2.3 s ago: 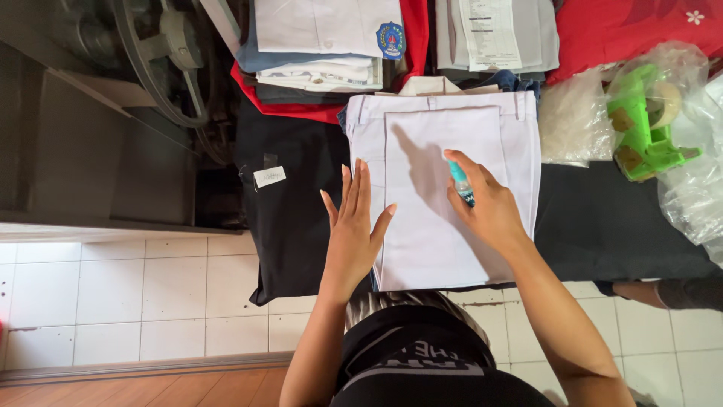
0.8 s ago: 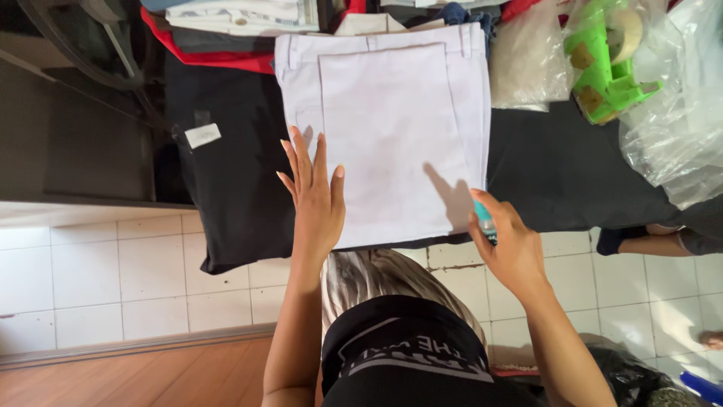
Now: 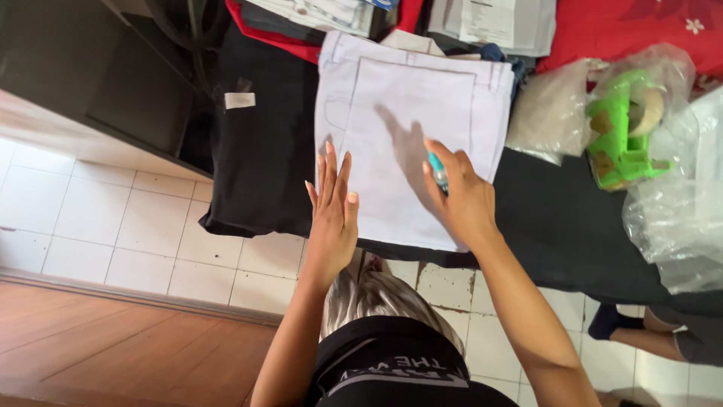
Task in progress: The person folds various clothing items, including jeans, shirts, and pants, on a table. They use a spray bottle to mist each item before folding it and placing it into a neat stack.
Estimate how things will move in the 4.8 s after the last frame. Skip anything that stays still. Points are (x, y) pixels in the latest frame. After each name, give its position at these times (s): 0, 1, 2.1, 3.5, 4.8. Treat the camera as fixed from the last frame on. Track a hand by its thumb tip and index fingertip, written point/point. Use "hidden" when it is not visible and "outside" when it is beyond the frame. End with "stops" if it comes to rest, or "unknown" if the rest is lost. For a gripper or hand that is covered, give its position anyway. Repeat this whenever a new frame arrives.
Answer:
small spray bottle with turquoise cap: (438, 174) outside outside (484, 235) (459, 181)
folded white collared shirt with blue badge: outside outside outside (400, 138) (405, 129)
left hand: (354, 191)/(350, 156) outside/(308, 0) outside (329, 182)/(322, 174) (406, 177)/(402, 139)
right hand: (426, 169)/(432, 142) outside outside (459, 221)/(473, 217) (439, 181)/(472, 135)

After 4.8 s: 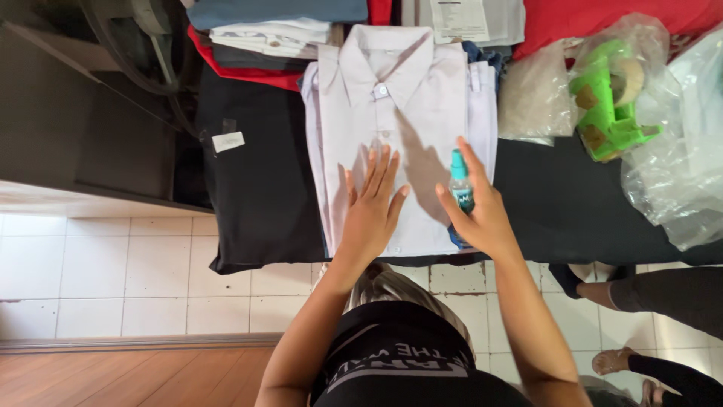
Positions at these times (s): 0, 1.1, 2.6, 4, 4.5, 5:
small spray bottle with turquoise cap: (461, 188) (443, 209) (435, 83) outside (498, 193) (486, 217)
folded white collared shirt with blue badge: (393, 141) (395, 59) stops
folded blue-gray pants: (277, 11) (277, 11) (277, 11) outside (411, 120) (395, 151)
left hand: (407, 191)/(395, 154) (343, 173)/(333, 139) (316, 140)/(307, 109) (300, 19)/outside (347, 167)/(341, 166) (340, 193)/(331, 184)
right hand: (441, 190)/(465, 142) (435, 210)/(429, 180) (413, 87)/(433, 43) (455, 0)/outside (482, 171)/(500, 169) (462, 202)/(480, 197)

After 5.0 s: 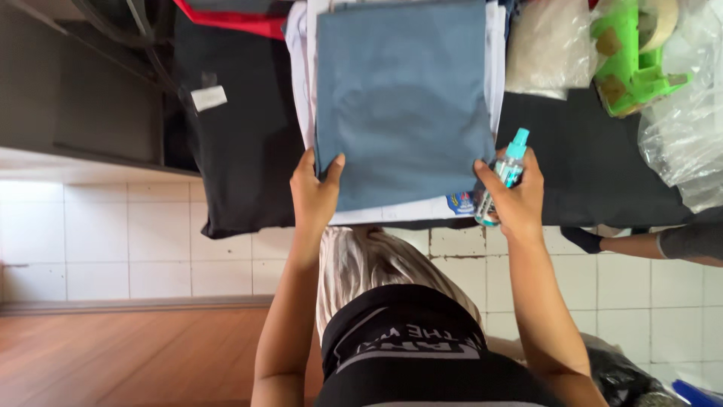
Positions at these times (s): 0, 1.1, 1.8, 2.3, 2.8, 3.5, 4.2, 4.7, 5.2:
small spray bottle with turquoise cap: (503, 179) (512, 176) (531, 179) (499, 181) (476, 123) (447, 165) (511, 204) (506, 131) (449, 75)
folded blue-gray pants: (403, 104) (409, 119) stops
left hand: (343, 151)/(331, 142) (357, 97)/(333, 87) (489, 167)/(481, 118) (435, 128)/(419, 85) (368, 152)/(351, 115) (350, 149)/(342, 113) (365, 155)/(357, 122) (396, 154)/(381, 118) (388, 115)/(370, 74)
right hand: (476, 163)/(498, 157) (482, 167)/(501, 163) (528, 160)/(550, 112) (484, 164)/(511, 113) (461, 114)/(475, 81) (426, 159)/(440, 126) (494, 195)/(517, 171) (488, 124)/(512, 90) (432, 73)/(446, 34)

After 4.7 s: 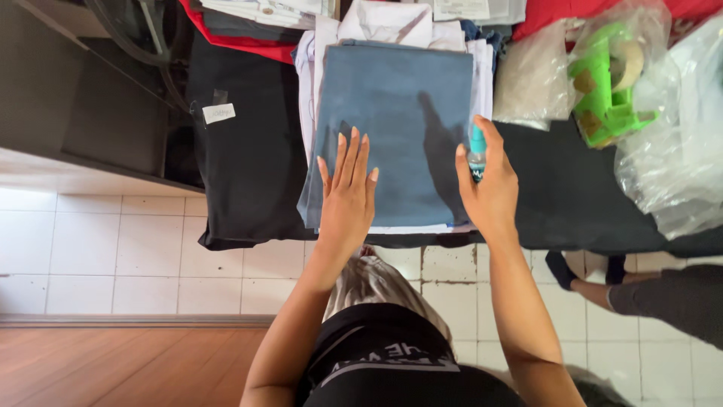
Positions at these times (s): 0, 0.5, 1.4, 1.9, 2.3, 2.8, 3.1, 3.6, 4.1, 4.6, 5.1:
small spray bottle with turquoise cap: (477, 157) (427, 103) outside outside outside outside outside outside outside outside outside
stack of folded white and patterned clothes: (269, 11) (269, 11) (269, 11) (269, 11) (269, 11) (269, 11) outside outside outside outside outside
left hand: (376, 172)/(364, 139) (371, 136)/(356, 99) (239, 7)/outside (246, 26)/(240, 5) (242, 27)/(237, 4) (240, 28)/(232, 5) (238, 19)/outside outside outside outside outside
right hand: (461, 149)/(482, 120) (411, 100)/(424, 67) (299, 9)/outside (292, 6)/outside outside (293, 9)/outside outside outside outside outside outside

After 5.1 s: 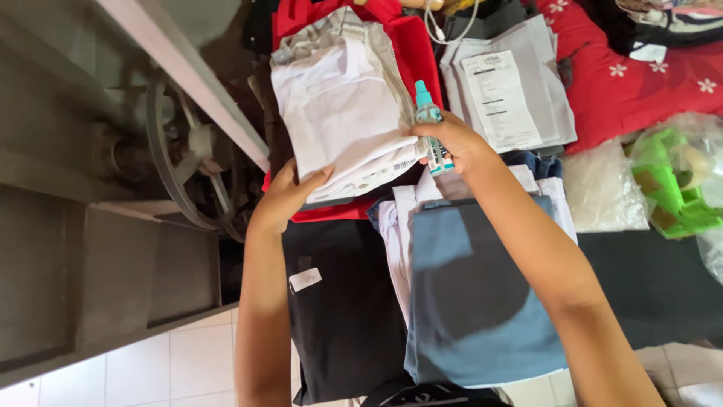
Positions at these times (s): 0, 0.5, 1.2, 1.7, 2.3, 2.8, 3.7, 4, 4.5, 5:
small spray bottle with turquoise cap: (432, 131) (557, 142) (633, 220) (498, 166) (441, 123) (434, 134) (430, 93) (453, 111) (485, 121) (646, 150)
stack of folded white and patterned clothes: (345, 111) (439, 129) (523, 159) (522, 142) stops
stack of folded brown and gray pants: (288, 145) (288, 145) (288, 145) (288, 145) (353, 113) (349, 111) (349, 98) (361, 113) (394, 130) (502, 145)
left hand: (325, 167)/(316, 156) (409, 158)/(398, 132) (508, 189)/(476, 166) (374, 203)/(371, 186) (347, 209)/(349, 194) (357, 204)/(351, 190) (345, 192)/(359, 184) (305, 182)/(317, 167) (360, 158)/(342, 147) (444, 187)/(419, 163)
right hand: (413, 128)/(407, 122) (531, 145)/(518, 133) (602, 215)/(598, 194) (473, 183)/(469, 155) (414, 134)/(429, 116) (415, 143)/(425, 125) (407, 95)/(420, 85) (428, 114)/(437, 106) (462, 134)/(463, 108) (601, 167)/(609, 119)

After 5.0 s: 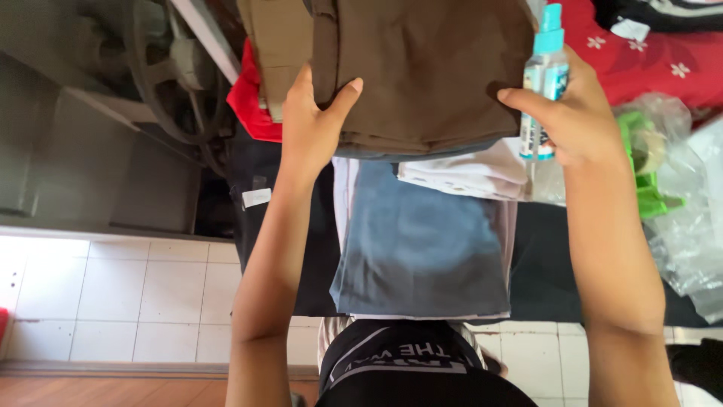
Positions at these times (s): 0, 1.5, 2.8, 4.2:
small spray bottle with turquoise cap: (543, 88) (681, 201) (522, 304) (553, 309)
stack of folded brown and gray pants: (420, 62) (620, 128) (430, 225) (432, 234)
left hand: (355, 83)/(340, 61) (559, 183)/(594, 146) (374, 285)/(348, 253) (472, 265)/(475, 247)
right hand: (505, 101)/(519, 55) (652, 204)/(709, 139) (494, 296)/(517, 257) (556, 299)/(550, 238)

